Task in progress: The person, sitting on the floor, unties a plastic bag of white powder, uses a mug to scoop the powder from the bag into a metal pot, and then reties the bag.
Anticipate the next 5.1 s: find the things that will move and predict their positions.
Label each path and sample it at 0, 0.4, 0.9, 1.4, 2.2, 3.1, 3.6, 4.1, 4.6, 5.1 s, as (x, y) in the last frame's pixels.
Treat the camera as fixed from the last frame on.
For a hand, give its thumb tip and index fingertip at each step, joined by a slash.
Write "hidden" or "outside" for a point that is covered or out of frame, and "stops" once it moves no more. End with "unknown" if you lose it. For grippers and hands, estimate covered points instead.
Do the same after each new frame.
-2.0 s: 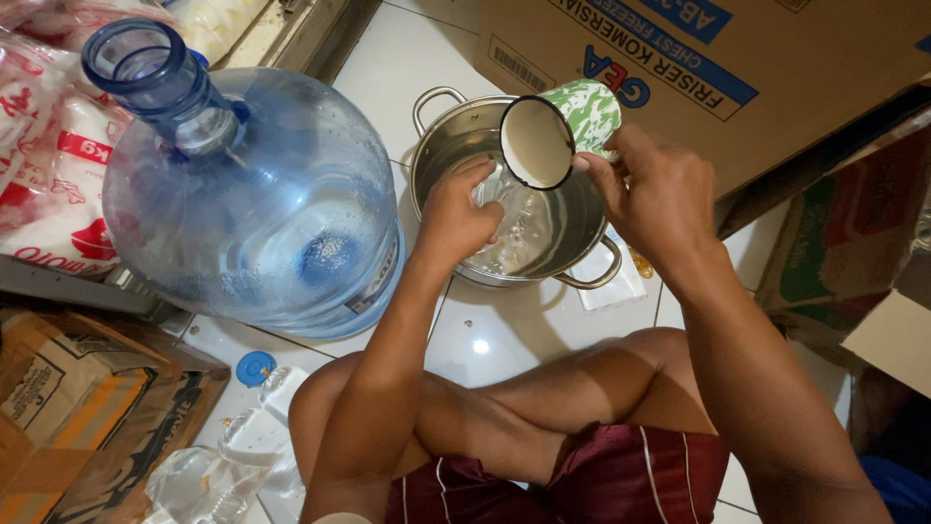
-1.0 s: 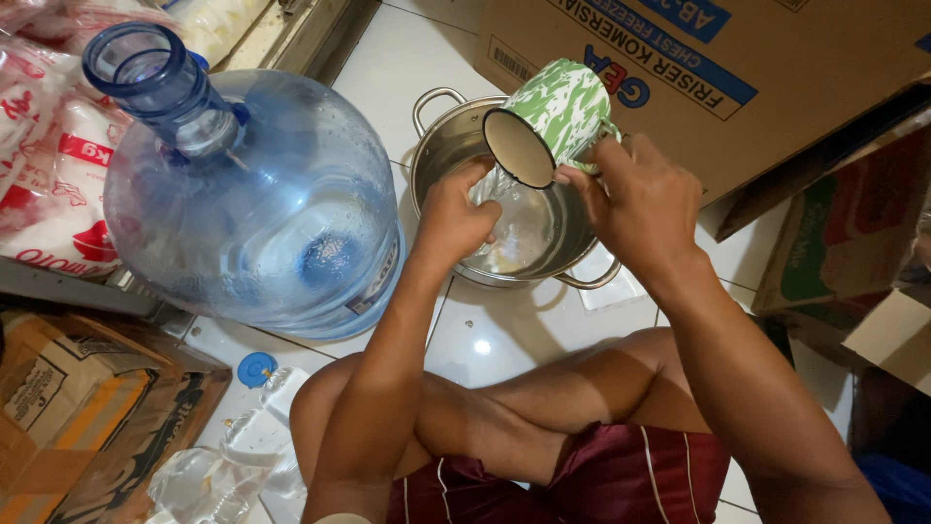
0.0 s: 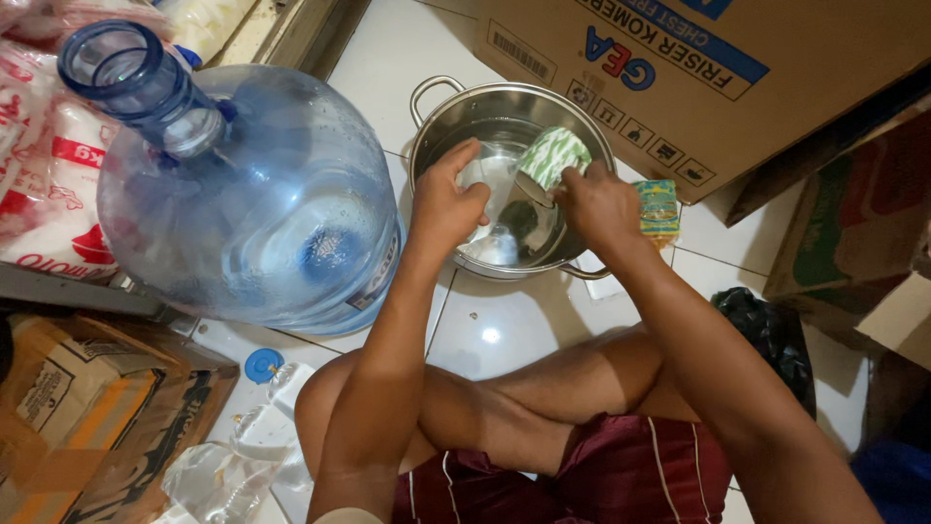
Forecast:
green and white enamel mug: (553, 163) (534, 202) (564, 127) (555, 114) (556, 109) (549, 104) (545, 100) (544, 95) (552, 174) (548, 180)
small clear plastic bag: (489, 201) (486, 198) (506, 199) (514, 207) (516, 205) (514, 208) (513, 210) (510, 208) (492, 192) (495, 195)
right hand: (555, 193)/(569, 185) (545, 211)/(562, 203) (605, 135)/(615, 159) (597, 128)/(612, 131) (587, 128)/(609, 120) (568, 140)/(597, 131) (560, 152)/(595, 148) (571, 149)/(597, 151) (553, 207)/(564, 197) (575, 180)/(590, 190)

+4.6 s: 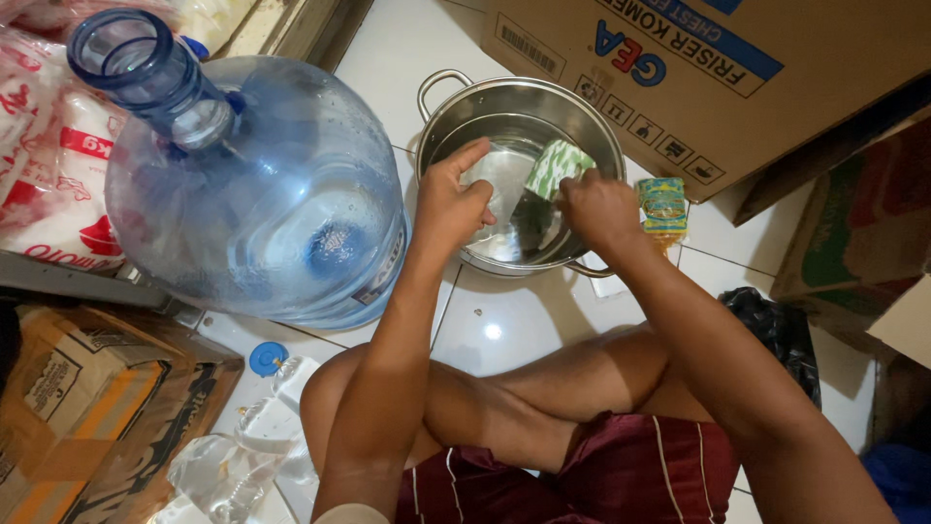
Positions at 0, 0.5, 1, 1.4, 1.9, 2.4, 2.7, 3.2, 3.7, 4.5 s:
green and white enamel mug: (559, 172) (556, 178) (573, 107) (559, 119) stops
small clear plastic bag: (499, 189) (502, 192) (518, 198) (520, 205) stops
right hand: (560, 205)/(570, 194) (582, 178)/(597, 188) (622, 118)/(636, 140) (604, 132)/(620, 134) (601, 128)/(622, 126) (598, 132)/(619, 129) (597, 132)/(619, 126) (589, 140)/(613, 131) (583, 142)/(608, 135) (583, 146)/(605, 140)

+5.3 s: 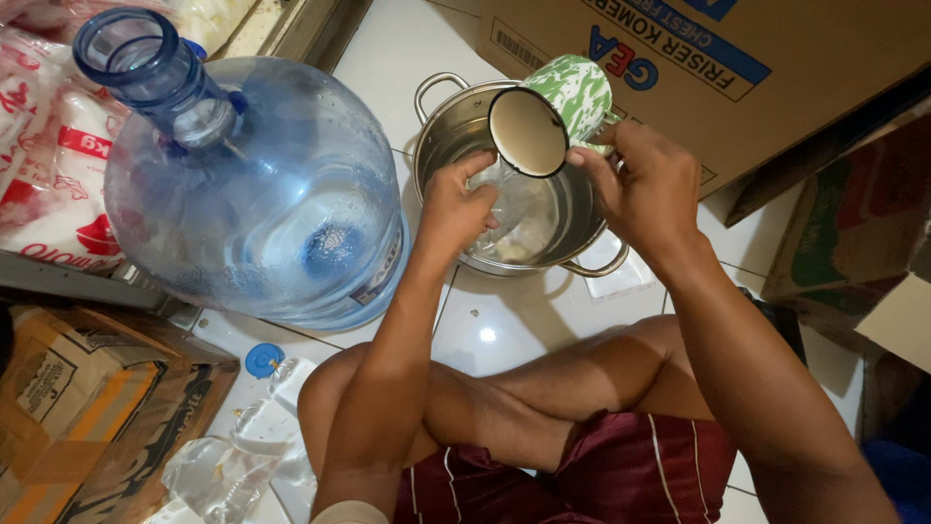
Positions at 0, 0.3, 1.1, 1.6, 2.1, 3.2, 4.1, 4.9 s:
green and white enamel mug: (548, 114) (566, 111) (592, 140) (625, 162) (621, 205) (611, 232) (617, 236) (606, 256)
left hand: (486, 191)/(492, 153) (485, 191)/(492, 151) (486, 190)/(493, 149) (484, 193)/(494, 154) (481, 192)/(491, 151) (483, 196)/(496, 158) (486, 196)/(501, 160) (490, 187)/(512, 152)
right hand: (572, 151)/(598, 145) (609, 136)/(616, 147) (604, 178)/(620, 170) (655, 177)/(652, 203) (653, 216)/(637, 219) (627, 237)/(618, 218) (625, 234)/(614, 215) (513, 209)/(515, 211)

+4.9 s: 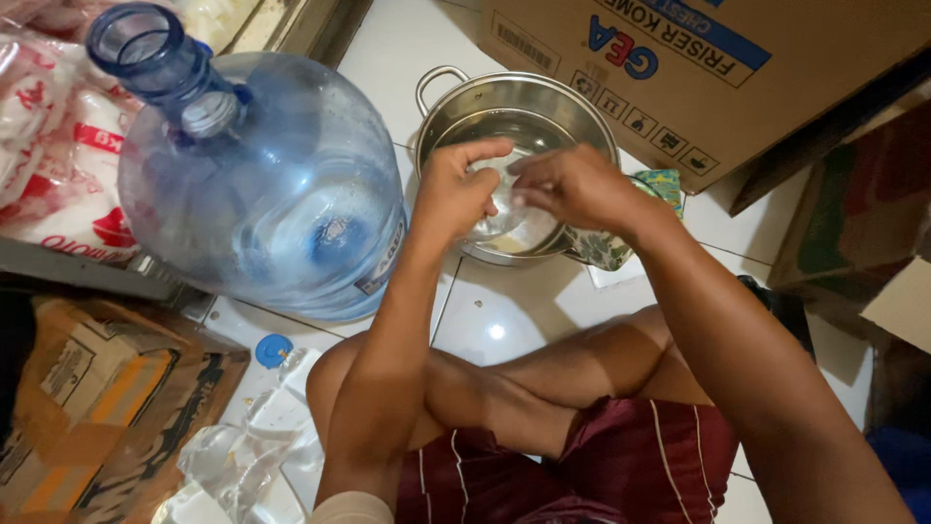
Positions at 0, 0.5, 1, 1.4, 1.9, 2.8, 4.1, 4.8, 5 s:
small clear plastic bag: (505, 199) (511, 197) (516, 218) (528, 223) (534, 230) (533, 232) (522, 223) (530, 207) (532, 199)
left hand: (490, 176)/(511, 141) (480, 138)/(495, 119) (493, 162)/(497, 163) (512, 182)/(521, 180) (523, 192)/(532, 193) (536, 197)/(543, 199) (537, 185)/(535, 162) (534, 187)/(534, 177) (532, 180)/(526, 175)
right hand: (513, 198)/(515, 200) (531, 177)/(520, 169) (533, 191)/(527, 184) (547, 188)/(563, 150) (540, 196)/(536, 194) (534, 214)/(518, 176) (528, 180)/(526, 187) (532, 170)/(520, 172) (535, 157)/(531, 153)

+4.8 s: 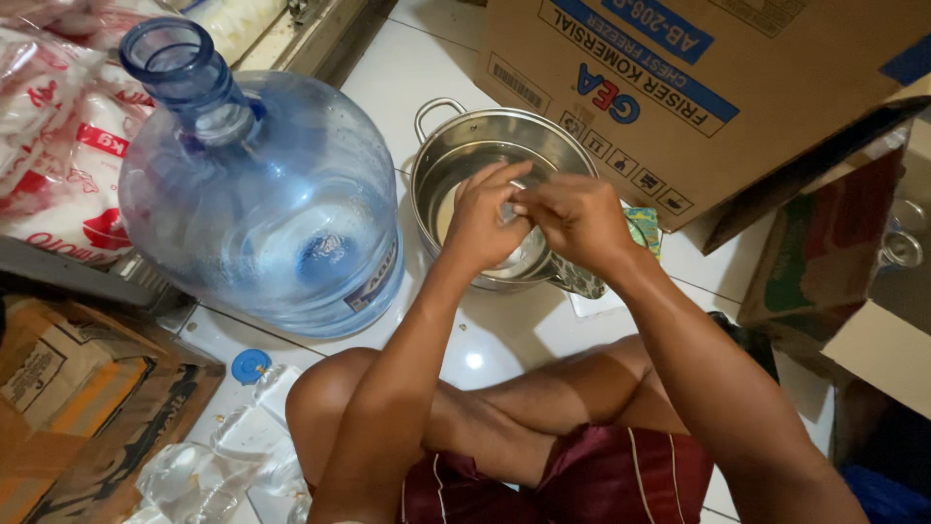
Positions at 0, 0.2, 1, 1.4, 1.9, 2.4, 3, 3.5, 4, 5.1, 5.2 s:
small clear plastic bag: (519, 236) (522, 228) (510, 223) (507, 217) (521, 216) (513, 219) (510, 224) (507, 224) (510, 228) (522, 233) (524, 233)
thin yellow rubber band: hidden hidden hidden hidden hidden hidden (654, 281) (691, 167) (520, 205) (511, 217) (511, 212)
left hand: (523, 217)/(524, 208) (522, 211)/(517, 205) (507, 199)/(515, 200) (503, 193)/(510, 196) (513, 194)/(520, 193) (504, 196)/(510, 194) (504, 201)/(512, 200) (504, 201)/(511, 195) (506, 209)/(513, 207) (515, 203)/(523, 204) (518, 206)/(522, 207)
right hand: (523, 201)/(512, 203) (526, 189)/(523, 186) (537, 171)/(532, 155) (682, 235)/(679, 233) (653, 279)/(651, 287) (648, 278)/(647, 281) (664, 283)/(665, 284) (693, 171)/(700, 170) (523, 203)/(520, 199) (546, 228)/(541, 220) (547, 221)/(543, 220)

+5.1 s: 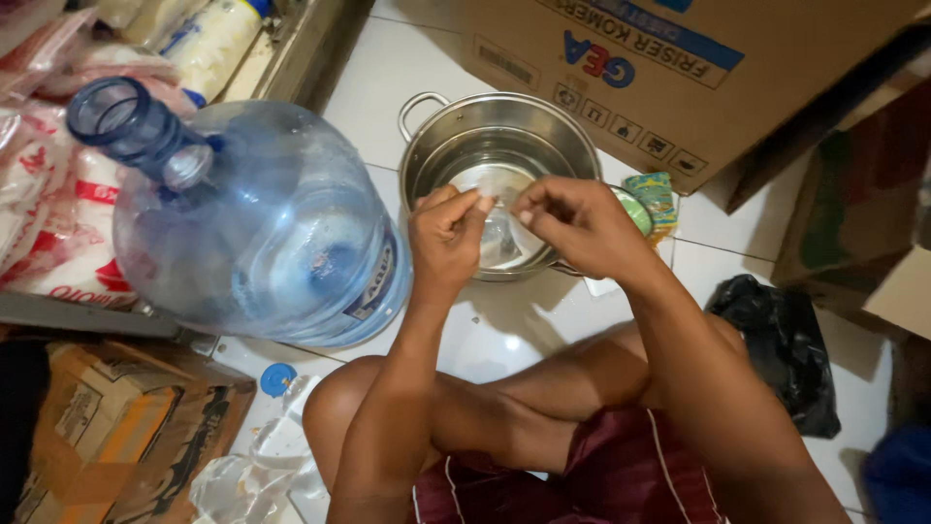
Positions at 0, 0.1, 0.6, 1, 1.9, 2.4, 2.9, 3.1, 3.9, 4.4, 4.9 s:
small clear plastic bag: (498, 229) (500, 227) (481, 201) (503, 214) (518, 237) (490, 205) (497, 213) (497, 208) (485, 224) (491, 223) (503, 229)
thin yellow rubber band: (505, 205) (505, 200) hidden hidden hidden hidden (705, 227) stops
thin yellow rubber band: hidden hidden hidden hidden hidden hidden hidden hidden (622, 146) (499, 190) (512, 184)
left hand: (486, 198)/(494, 199) (490, 201)/(494, 202) (467, 177)/(473, 176) (495, 175)/(502, 172) (515, 188)/(522, 186) (477, 171)/(486, 175) (488, 180)/(496, 177) (483, 181)/(494, 179) (478, 199)/(487, 197) (480, 201)/(491, 198) (496, 207)/(503, 198)
right hand: (522, 220)/(516, 212) (522, 212)/(518, 212) (552, 240)/(539, 243) (526, 191)/(509, 152) (562, 139)/(555, 140) (719, 210)/(727, 214) (664, 255)/(666, 252) (655, 258)/(660, 255) (637, 154)/(633, 144) (502, 192)/(504, 192) (527, 148)/(521, 153)

